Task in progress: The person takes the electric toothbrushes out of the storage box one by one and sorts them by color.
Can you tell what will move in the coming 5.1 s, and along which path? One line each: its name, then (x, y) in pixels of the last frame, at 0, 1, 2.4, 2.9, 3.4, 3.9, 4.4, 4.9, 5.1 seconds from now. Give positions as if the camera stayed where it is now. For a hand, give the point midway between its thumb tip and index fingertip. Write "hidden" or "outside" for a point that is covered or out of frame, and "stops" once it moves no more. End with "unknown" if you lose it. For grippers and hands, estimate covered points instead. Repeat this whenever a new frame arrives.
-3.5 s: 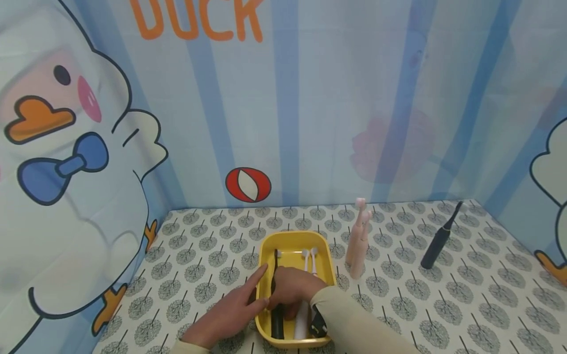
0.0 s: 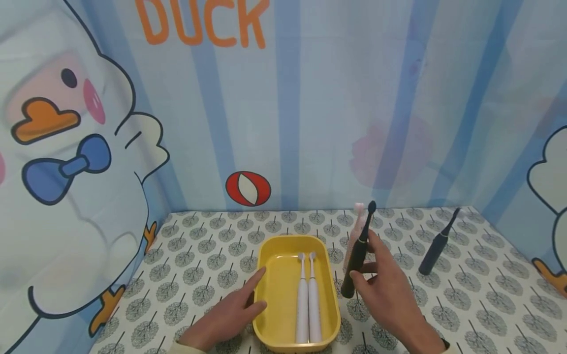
black electric toothbrush: (358, 254) (430, 259) (442, 265) stops
right hand: (351, 244) (433, 246) (439, 256) (441, 256) (440, 256) (437, 256) (459, 255) (462, 247) (446, 244)

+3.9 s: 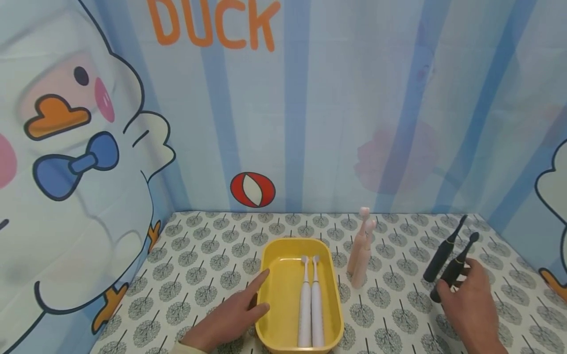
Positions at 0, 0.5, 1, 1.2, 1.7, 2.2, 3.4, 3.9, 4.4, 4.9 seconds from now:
right hand: (442, 262) (464, 263) (468, 254) (452, 250) (406, 237) (364, 240) unknown

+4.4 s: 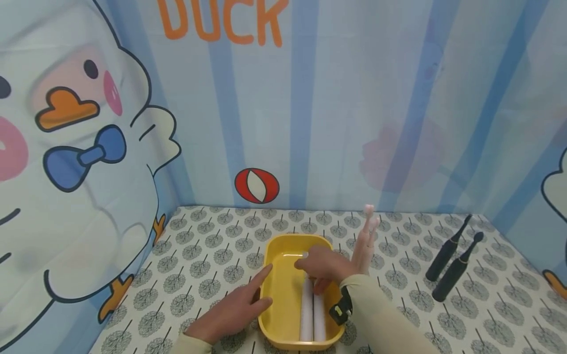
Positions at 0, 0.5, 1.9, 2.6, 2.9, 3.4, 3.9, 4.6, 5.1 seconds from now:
white electric toothbrush: (307, 298) (303, 299) (299, 300) (302, 278) (305, 272) (313, 263) (331, 258) (368, 258) (388, 258)
right hand: (300, 259) (294, 268) (297, 280) (295, 255) (299, 247) (312, 237) (331, 237) (364, 241) (383, 241)

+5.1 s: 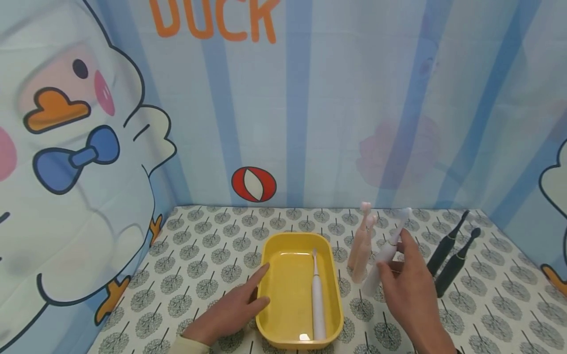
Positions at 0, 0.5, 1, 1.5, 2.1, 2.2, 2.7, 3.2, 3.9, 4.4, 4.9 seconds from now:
white electric toothbrush: (385, 256) (393, 258) (394, 262) stops
right hand: (381, 238) (388, 243) (389, 248) (386, 252) (385, 254) (385, 254) (391, 251) (401, 249) (386, 245) (356, 231) (321, 228)

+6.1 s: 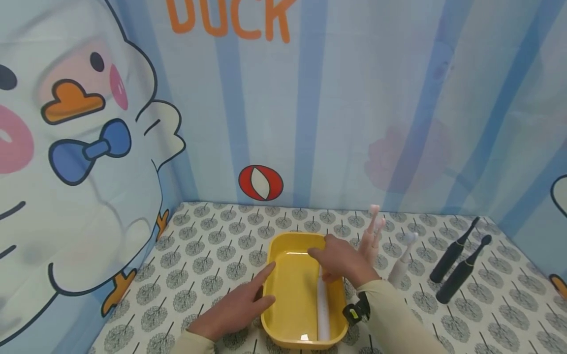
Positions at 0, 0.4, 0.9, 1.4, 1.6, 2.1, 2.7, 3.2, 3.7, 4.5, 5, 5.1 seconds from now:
white electric toothbrush: (322, 297) (322, 297) (322, 297) (318, 296) (317, 296) (315, 296) (314, 297) (310, 294) (305, 285) (311, 265) (318, 256) (320, 254)
right hand: (315, 237) (310, 252) (308, 257) (304, 261) (303, 266) (306, 279) (306, 271) (303, 273) (298, 262) (304, 241) (314, 233) (316, 232)

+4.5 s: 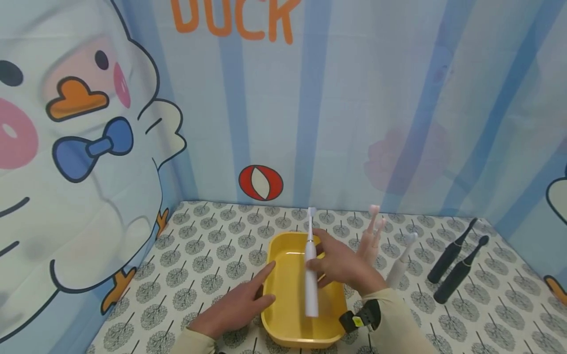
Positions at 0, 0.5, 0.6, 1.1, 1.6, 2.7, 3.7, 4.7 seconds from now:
white electric toothbrush: (311, 265) (318, 256) (321, 253) (334, 251) (357, 255) (416, 275) (412, 285) (412, 287)
right hand: (304, 240) (314, 232) (316, 231) (330, 233) (352, 240) (407, 259) (403, 270) (398, 275)

